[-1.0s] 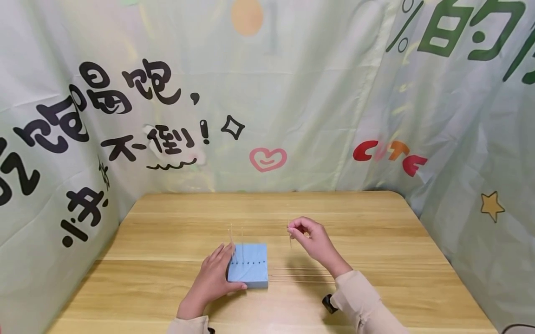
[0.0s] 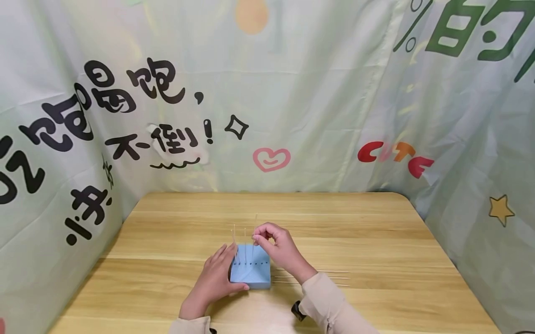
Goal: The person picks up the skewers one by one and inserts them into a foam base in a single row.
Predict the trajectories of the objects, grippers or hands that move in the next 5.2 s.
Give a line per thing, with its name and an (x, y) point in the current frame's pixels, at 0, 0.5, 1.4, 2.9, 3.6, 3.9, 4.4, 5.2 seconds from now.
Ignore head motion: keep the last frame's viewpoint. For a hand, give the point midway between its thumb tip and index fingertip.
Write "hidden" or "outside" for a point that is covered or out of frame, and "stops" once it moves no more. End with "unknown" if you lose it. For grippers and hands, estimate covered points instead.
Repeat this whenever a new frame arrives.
right hand: (257, 239) (255, 241) (252, 251) (308, 245) (321, 259) (319, 265) (320, 272) (322, 272)

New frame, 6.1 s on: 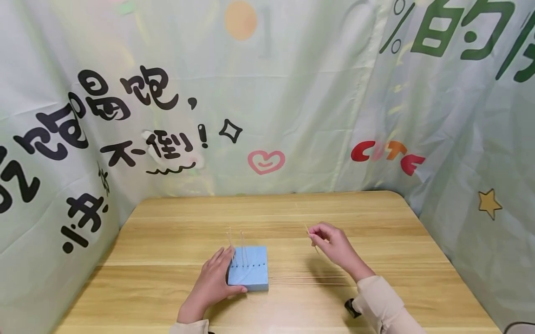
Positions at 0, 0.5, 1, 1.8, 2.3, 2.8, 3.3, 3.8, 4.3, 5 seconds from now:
thin bamboo skewer: (312, 238) (290, 227) (265, 233) (253, 241) (251, 247) stops
right hand: (313, 237) (293, 232) (266, 239) (257, 247) (255, 255) (255, 258) (263, 254) (285, 249) (309, 249) (316, 269)

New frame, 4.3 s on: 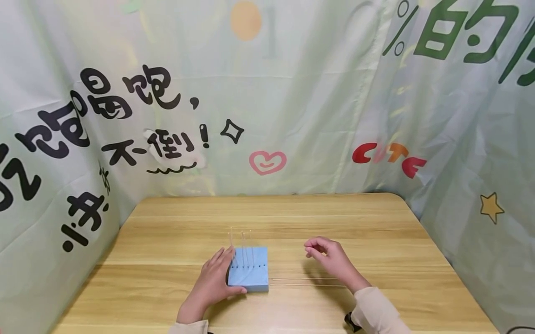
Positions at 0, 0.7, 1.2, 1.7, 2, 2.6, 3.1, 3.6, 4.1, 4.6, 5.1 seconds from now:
thin bamboo skewer: (308, 278) (308, 278) (308, 278) (309, 279) (309, 279) (314, 252) (310, 242) (288, 236) (265, 239) (258, 241) (258, 246)
right hand: (310, 251) (316, 270) (315, 280) (316, 281) (317, 279) (320, 258) (314, 242) (292, 238) (268, 244) (263, 246) (260, 253)

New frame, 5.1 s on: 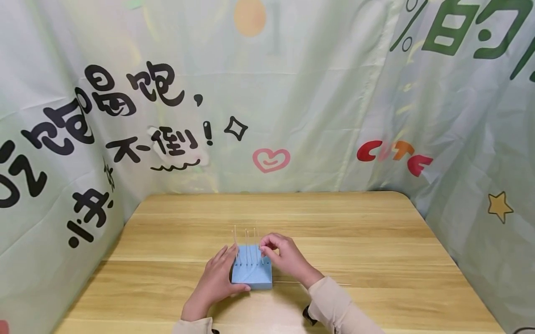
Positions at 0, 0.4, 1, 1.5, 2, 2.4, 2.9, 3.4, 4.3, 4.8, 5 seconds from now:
thin bamboo skewer: (312, 284) (312, 284) (312, 284) (312, 284) (312, 284) (312, 284) (312, 284) (311, 283) (315, 260) (311, 245) (307, 240)
right hand: (264, 251) (264, 256) (264, 257) (282, 256) (311, 258) (322, 268) (319, 281) (319, 285) (320, 266) (316, 250) (312, 246)

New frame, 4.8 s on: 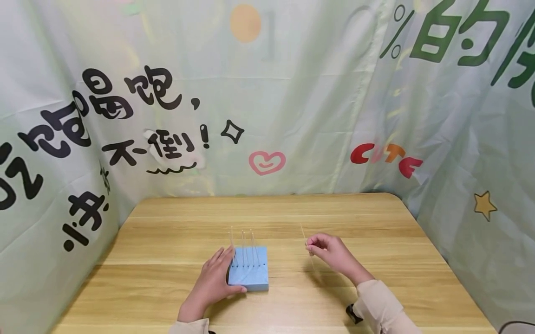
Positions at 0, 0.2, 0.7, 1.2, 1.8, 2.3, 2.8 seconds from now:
thin bamboo skewer: (307, 245) (303, 240) (284, 237) (268, 240) (265, 244) (262, 248) (263, 247)
right hand: (311, 250) (308, 246) (288, 240) (274, 245) (269, 250) (267, 258) (267, 258)

